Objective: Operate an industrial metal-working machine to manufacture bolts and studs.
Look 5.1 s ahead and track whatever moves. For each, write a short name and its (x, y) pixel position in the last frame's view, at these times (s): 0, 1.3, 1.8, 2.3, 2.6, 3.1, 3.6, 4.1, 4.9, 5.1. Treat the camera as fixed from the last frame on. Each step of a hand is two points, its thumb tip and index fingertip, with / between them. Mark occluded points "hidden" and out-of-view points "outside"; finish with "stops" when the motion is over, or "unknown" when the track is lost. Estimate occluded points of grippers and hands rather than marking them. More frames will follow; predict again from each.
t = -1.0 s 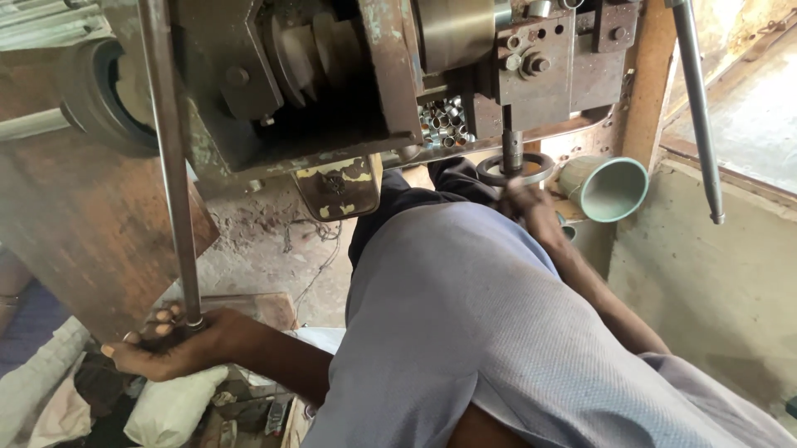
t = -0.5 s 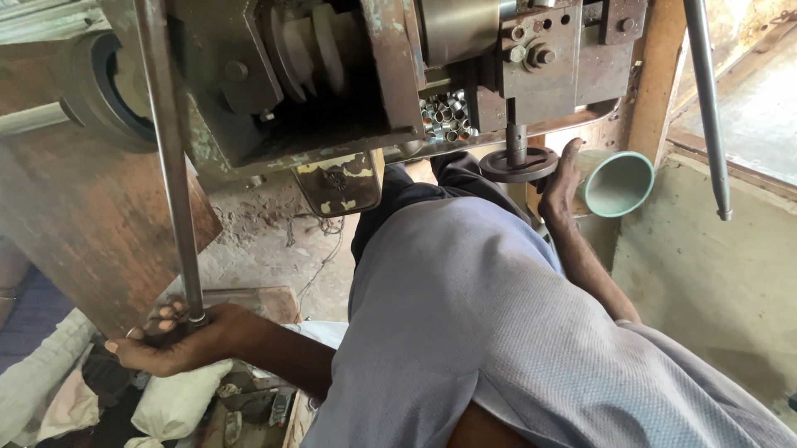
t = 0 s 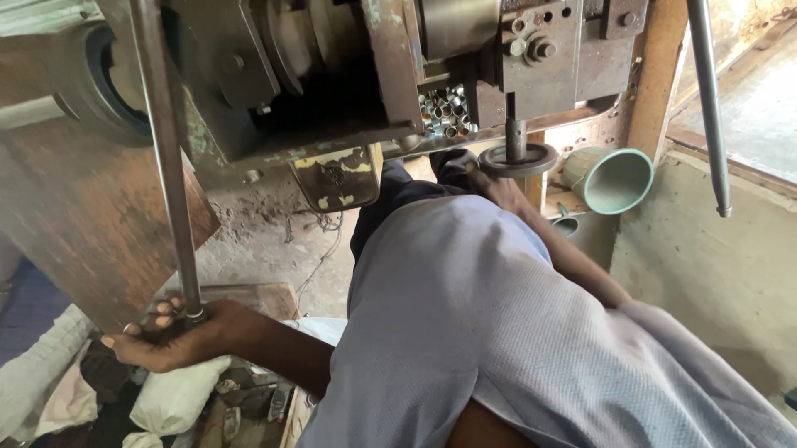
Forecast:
long steel lever: (169, 158) (177, 163) (178, 162) (170, 162) (167, 168) (169, 164) (169, 164) (169, 168) (170, 168) (185, 169)
left hand: (175, 298)/(119, 343) (171, 304)/(112, 349) (157, 314)/(119, 333) (168, 302)/(118, 340) (177, 300)/(122, 342) (137, 331)/(130, 327) (156, 298)/(126, 328) (146, 310)/(132, 324) (167, 300)/(119, 336) (176, 304)/(131, 344)
right hand: (489, 177)/(486, 169) (531, 171)/(511, 174) (585, 143)/(538, 152) (505, 168)/(502, 169) (506, 187)/(494, 189) (492, 195)/(489, 192) (533, 171)/(514, 176) (578, 143)/(529, 152) (493, 184)/(490, 186) (501, 170)/(497, 168)

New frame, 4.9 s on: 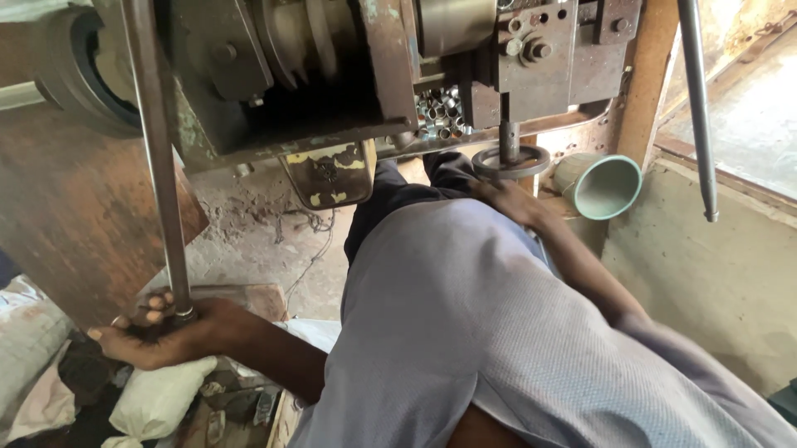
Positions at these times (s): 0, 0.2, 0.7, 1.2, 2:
long steel lever: (159, 157) (175, 158) (154, 155) (163, 156) (164, 156)
left hand: (157, 294)/(106, 331) (165, 297)/(119, 338) (150, 292)/(108, 326) (147, 298)/(128, 320) (129, 319)/(122, 320)
right hand: (490, 178)/(486, 180) (497, 165)/(493, 163) (503, 172)/(500, 174) (577, 142)/(532, 147) (494, 167)/(491, 170)

